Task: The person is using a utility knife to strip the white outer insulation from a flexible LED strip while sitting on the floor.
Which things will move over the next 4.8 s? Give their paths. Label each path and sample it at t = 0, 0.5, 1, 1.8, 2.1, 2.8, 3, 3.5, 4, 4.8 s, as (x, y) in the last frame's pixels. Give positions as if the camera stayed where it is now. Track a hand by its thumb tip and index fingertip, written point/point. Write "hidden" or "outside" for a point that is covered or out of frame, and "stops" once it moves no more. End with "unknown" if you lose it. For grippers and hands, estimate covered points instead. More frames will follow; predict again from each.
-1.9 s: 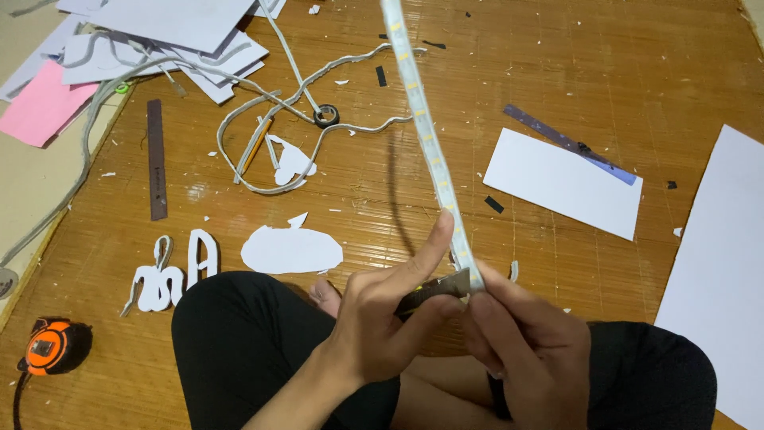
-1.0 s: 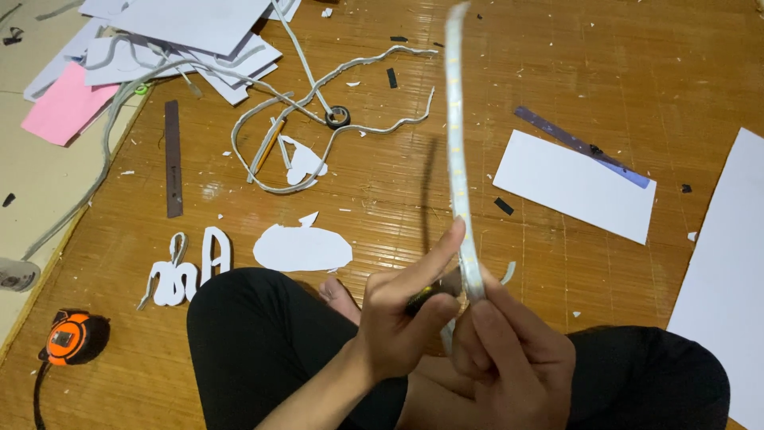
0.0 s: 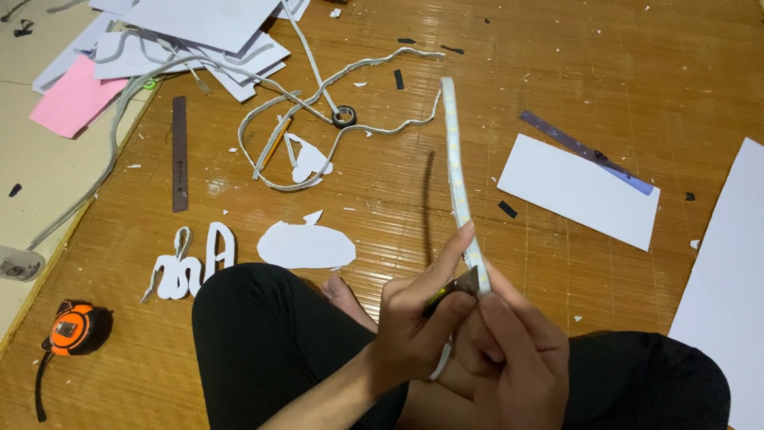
white flexible LED strip: (474, 256) (464, 266) (482, 257) (483, 259) (484, 261) (475, 266) (477, 267) (480, 265) (490, 275) (494, 280)
yellow and black utility knife: (436, 299) (417, 281) (440, 296) (440, 296) (443, 298) (440, 304) (442, 307) (442, 299) (436, 298) (399, 257)
left hand: (469, 297)/(467, 227) (449, 271)/(452, 213) (484, 303)/(467, 214) (483, 291)/(476, 214) (487, 294)/(486, 226) (479, 302)/(478, 235) (480, 303)/(478, 234) (482, 299)/(479, 227) (500, 312)/(474, 255) (442, 247)/(432, 246)
right hand: (492, 308)/(466, 259) (481, 299)/(447, 297) (521, 275)/(479, 274) (512, 277)/(489, 289) (507, 283)/(481, 296) (499, 299)/(459, 260) (501, 301)/(461, 266) (510, 287)/(493, 305) (521, 299)/(479, 273) (526, 288)/(478, 272)

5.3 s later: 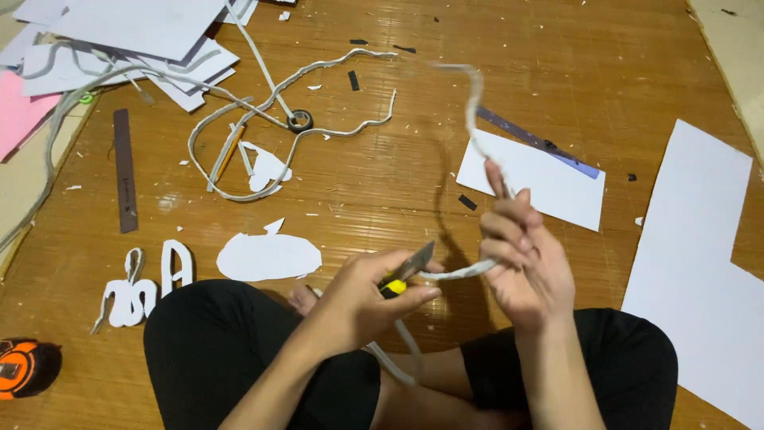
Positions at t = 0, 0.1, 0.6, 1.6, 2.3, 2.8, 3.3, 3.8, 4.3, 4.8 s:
white flexible LED strip: (472, 270) (474, 263) (448, 244) (429, 255) (427, 278) (430, 276) (460, 255) (432, 249) (426, 239) (429, 238)
yellow and black utility knife: (393, 287) (397, 281) (389, 266) (376, 296) (373, 289) (373, 292) (365, 267) (385, 280) (368, 257) (380, 284)
left hand: (432, 293)/(434, 275) (432, 288)/(431, 272) (432, 265)/(435, 263) (423, 295)/(415, 210) (413, 284)/(416, 216) (419, 292)/(420, 230) (401, 264)/(385, 190) (430, 275)/(433, 278) (406, 246)/(406, 218) (426, 275)/(420, 198)
right hand: (526, 192)/(492, 166) (528, 184)/(505, 158) (459, 247)/(431, 220) (438, 307)/(421, 255) (428, 311)/(402, 272) (430, 308)/(405, 266) (470, 251)/(454, 257) (433, 292)/(405, 258) (431, 260)/(411, 255) (439, 270)/(415, 256)

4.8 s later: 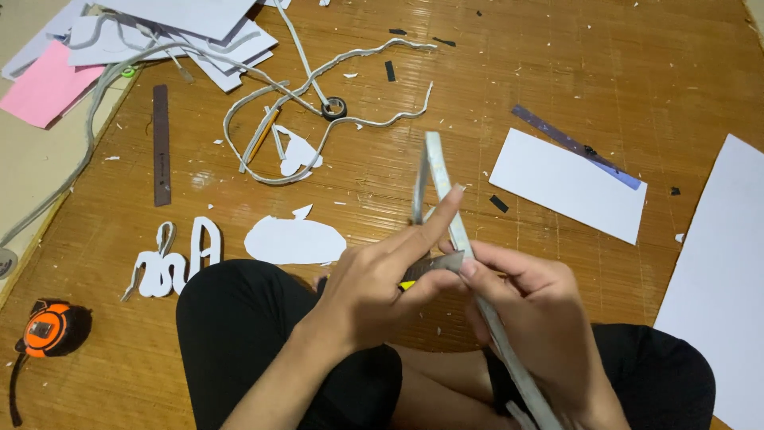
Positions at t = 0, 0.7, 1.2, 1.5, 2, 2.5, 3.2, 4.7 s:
white flexible LED strip: (458, 236) (454, 240) (452, 244) (451, 246) (453, 248) (455, 249) (463, 258) (431, 237)
yellow and black utility knife: (408, 281) (408, 281) (406, 284) (406, 284) (408, 288) (408, 287) (339, 214) (379, 249)
left hand: (457, 274)/(455, 194) (459, 283)/(448, 194) (463, 286)/(458, 209) (462, 285)/(455, 213) (465, 291)/(457, 215) (471, 289)/(446, 201) (359, 211)/(376, 172) (422, 241)/(413, 213)
right hand: (468, 270)/(442, 254) (466, 286)/(439, 259) (466, 283)/(434, 267) (462, 287)/(431, 271) (463, 294)/(437, 270) (470, 291)/(443, 250) (477, 279)/(444, 247) (425, 278)/(418, 234)

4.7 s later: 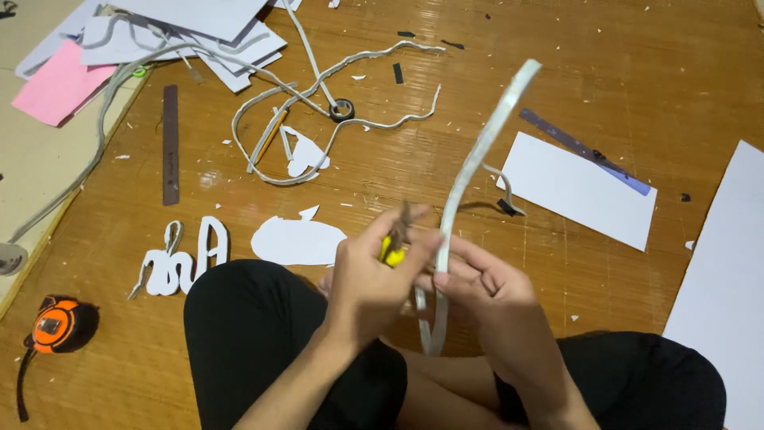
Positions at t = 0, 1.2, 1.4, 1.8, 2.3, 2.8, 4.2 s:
white flexible LED strip: (445, 239) (470, 203) (468, 206) (467, 215) (460, 208) (460, 205) (445, 213)
yellow and black utility knife: (393, 251) (432, 291) (429, 290) (430, 292) (426, 294) (420, 288) (407, 277)
left hand: (437, 243)/(428, 215) (486, 309)/(479, 212) (484, 304)/(481, 216) (482, 305)/(488, 234) (481, 312)/(467, 222) (477, 305)/(465, 217) (449, 292)/(464, 231)
right hand: (439, 281)/(432, 236) (497, 314)/(473, 270) (499, 318)/(473, 273) (500, 323)/(469, 278) (498, 331)/(469, 284) (498, 327)/(477, 283) (483, 332)/(454, 286)

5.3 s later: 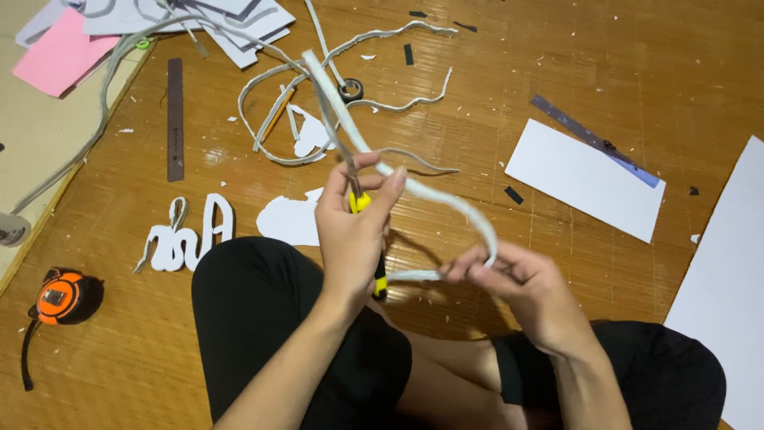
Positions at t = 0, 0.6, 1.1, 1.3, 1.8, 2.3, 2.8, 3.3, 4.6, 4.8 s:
white flexible LED strip: (418, 189) (504, 176) (448, 187) (446, 186) (448, 190) (449, 201) (450, 198) (439, 204) (449, 212) (448, 218)
yellow and black utility knife: (362, 209) (433, 267) (431, 252) (428, 244) (447, 281) (445, 273) (445, 271) (439, 271) (433, 251) (435, 256)
left hand: (400, 183)/(381, 157) (489, 269)/(449, 207) (483, 263)/(464, 217) (477, 249)/(427, 181) (497, 286)/(465, 186) (491, 276)/(472, 188) (498, 269)/(477, 190) (493, 276)/(464, 187) (475, 250)/(430, 167) (478, 256)/(424, 171)
right hand: (475, 270)/(455, 268) (566, 200)/(519, 182) (495, 271)/(484, 217) (460, 289)/(446, 244) (514, 291)/(477, 254) (508, 300)/(472, 259) (496, 300)/(478, 254) (496, 302)/(470, 264) (499, 299)/(479, 256) (497, 303)/(478, 260)

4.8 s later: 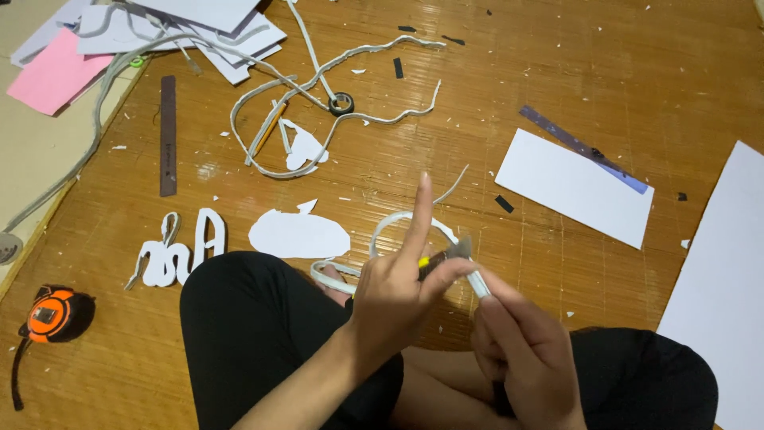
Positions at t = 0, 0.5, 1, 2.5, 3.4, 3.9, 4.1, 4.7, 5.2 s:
white flexible LED strip: (439, 226) (433, 224) (433, 225) (431, 235) (449, 230) (448, 235) (446, 250) (456, 260) (466, 250)
yellow and black utility knife: (425, 264) (417, 246) (413, 247) (365, 224) (419, 282) (416, 278) (409, 271) (418, 289) (422, 299)
left hand: (467, 264)/(413, 180) (452, 237)/(410, 170) (443, 229)/(438, 185) (414, 214)/(376, 149) (478, 284)/(435, 186) (468, 273)/(451, 203) (454, 277)/(446, 206) (465, 290)/(447, 197) (476, 318)/(446, 210)
right hand: (489, 310)/(469, 267) (484, 320)/(467, 278) (486, 306)/(462, 271) (475, 295)/(447, 284) (478, 299)/(460, 257) (465, 318)/(455, 273) (463, 327)/(452, 285) (462, 320)/(437, 287) (475, 308)/(454, 263)

